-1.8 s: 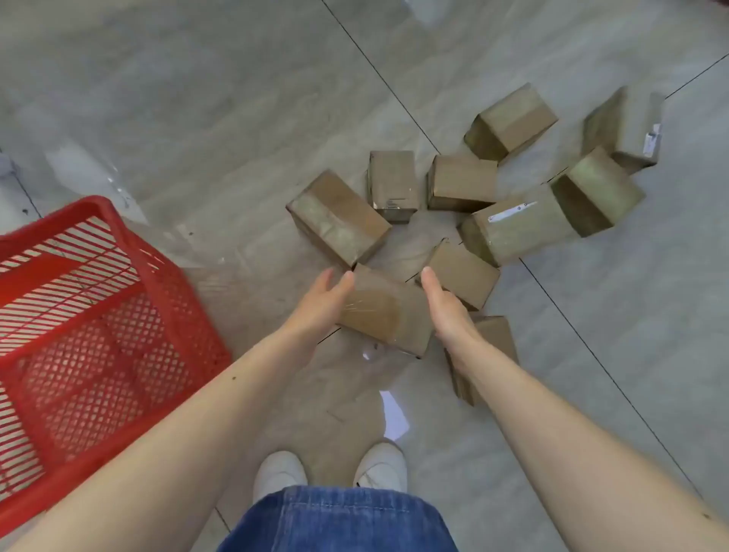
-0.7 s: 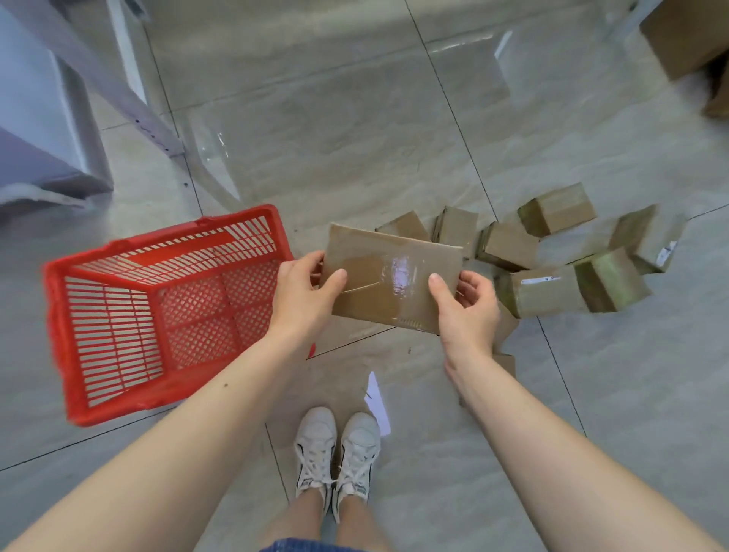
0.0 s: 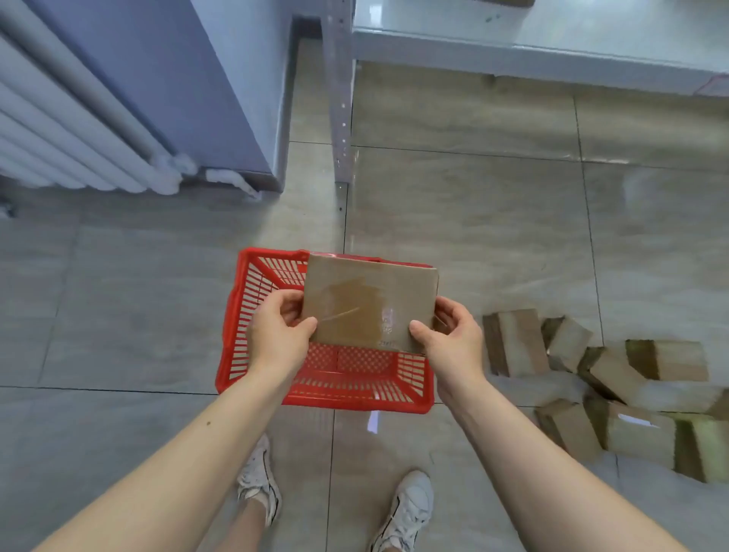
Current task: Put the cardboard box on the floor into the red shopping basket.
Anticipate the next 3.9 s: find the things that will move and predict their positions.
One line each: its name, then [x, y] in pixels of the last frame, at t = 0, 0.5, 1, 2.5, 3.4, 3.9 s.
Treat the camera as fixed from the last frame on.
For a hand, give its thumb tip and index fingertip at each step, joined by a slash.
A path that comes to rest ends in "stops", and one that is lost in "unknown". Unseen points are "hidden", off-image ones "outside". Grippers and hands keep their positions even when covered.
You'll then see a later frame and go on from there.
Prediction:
cardboard box with dark brown patch: [369, 304] [311, 304] [310, 304] [298, 302] stops
left hand: [314, 326]/[311, 298] [265, 318]/[270, 295] [279, 316]/[273, 300] [473, 323]/[463, 301] [632, 383]/[597, 351] [587, 336]/[564, 318]
right hand: [414, 325]/[428, 299] [327, 316]/[342, 294] [322, 314]/[337, 297] [513, 379]/[524, 380] [670, 421]/[668, 424] [616, 375]/[614, 384]

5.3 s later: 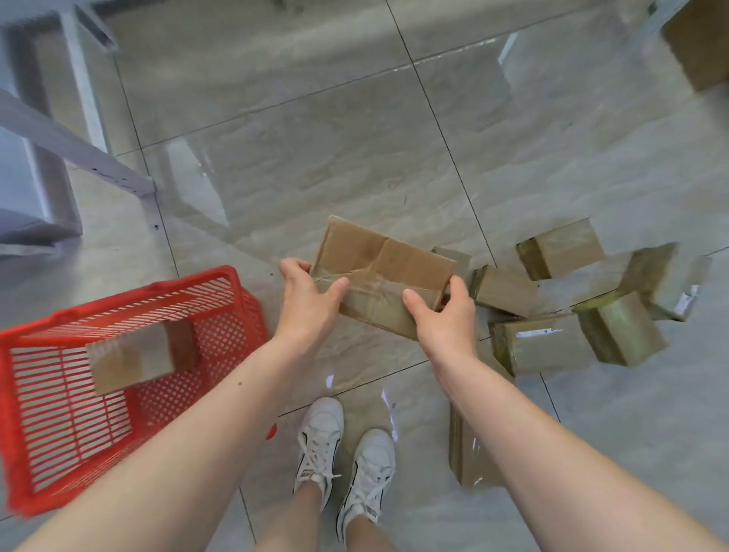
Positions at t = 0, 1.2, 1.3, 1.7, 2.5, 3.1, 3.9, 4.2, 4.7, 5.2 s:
cardboard box with clear tape band: [382, 277] [114, 347] [132, 344] [189, 338] [199, 338] [210, 344] stops
left hand: [344, 275]/[313, 267] [62, 377]/[75, 361] [86, 373]/[95, 358] [149, 357]/[149, 351] [172, 356]/[164, 349] [78, 371]/[90, 363] [413, 515]/[404, 482] outside/[574, 545] [701, 407]/[650, 379] [585, 349]/[554, 340]
right hand: [398, 286]/[426, 279] [112, 359]/[172, 325] [127, 353]/[186, 322] [205, 340]/[223, 323] [219, 340]/[238, 318] [165, 380]/[202, 366] outside outside outside [656, 369]/[657, 366]

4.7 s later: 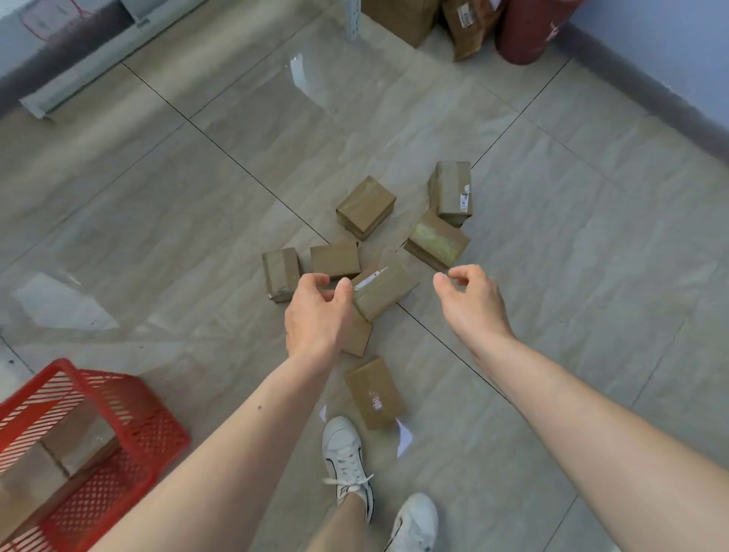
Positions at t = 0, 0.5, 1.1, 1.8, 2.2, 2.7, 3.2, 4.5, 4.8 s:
cardboard box with long white label strip: [382, 288] [382, 288] [381, 289] [336, 236] [259, 258] [91, 425] outside [38, 541] [53, 535]
left hand: [340, 277]/[326, 275] [358, 275]/[346, 279] [355, 283]/[349, 290] [311, 255]/[264, 228] [221, 289]/[157, 262] [31, 501]/outside outside outside outside/[19, 550]
right hand: [442, 272]/[449, 269] [420, 262]/[431, 259] [394, 276]/[400, 277] [366, 218]/[383, 219] [283, 241]/[306, 222] [97, 413]/[118, 399] outside [56, 527]/[76, 515] [73, 520]/[94, 504]

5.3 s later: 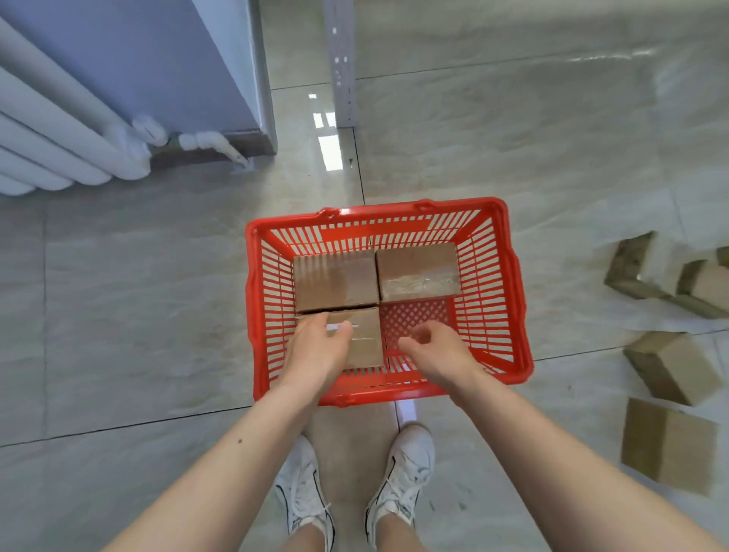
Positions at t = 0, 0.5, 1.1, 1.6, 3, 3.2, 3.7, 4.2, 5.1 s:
left hand: [344, 318]/[326, 308] [602, 259]/[546, 260] outside outside outside outside outside outside outside
right hand: [401, 335]/[411, 330] [617, 337]/[596, 334] outside outside outside outside outside outside outside

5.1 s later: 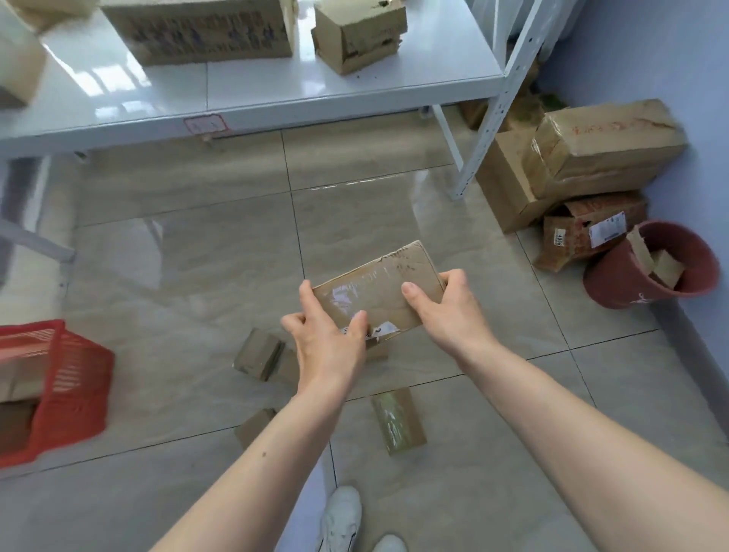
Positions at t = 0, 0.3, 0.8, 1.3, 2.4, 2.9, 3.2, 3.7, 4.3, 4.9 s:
cardboard box with torn printed label: [377, 295] [229, 345] outside outside outside [43, 416] [31, 417] stops
left hand: [362, 307]/[305, 277] [198, 376]/[129, 342] outside outside outside outside/[5, 421] outside outside outside [140, 469]/[154, 456]
right hand: [405, 281]/[430, 281] [247, 330]/[291, 321] outside outside [4, 418]/[37, 404] [61, 418]/[79, 408] [44, 420]/[68, 408] outside outside/[26, 450] [199, 509]/[227, 507]

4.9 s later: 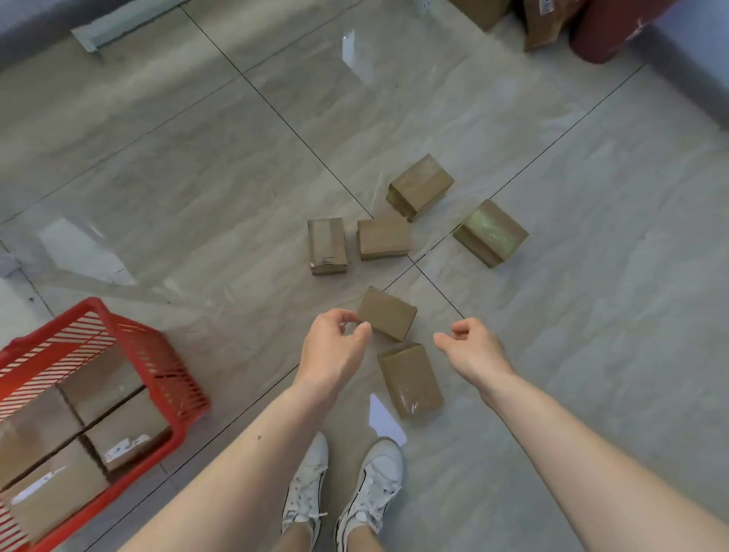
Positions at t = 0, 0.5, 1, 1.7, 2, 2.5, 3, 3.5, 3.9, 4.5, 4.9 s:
small plain brown cardboard box: [410, 380] [410, 380] [411, 383] [403, 336] [317, 311] outside outside outside outside outside outside
left hand: [365, 321]/[360, 314] [406, 350]/[397, 339] [396, 368]/[398, 361] [374, 319]/[350, 319] [300, 301]/[258, 288] outside/[16, 391] outside outside outside outside outside
right hand: [437, 333]/[450, 326] [436, 368]/[449, 368] [422, 380]/[425, 387] [417, 319]/[431, 318] [337, 291]/[367, 271] [70, 374]/[141, 325] outside outside outside outside outside

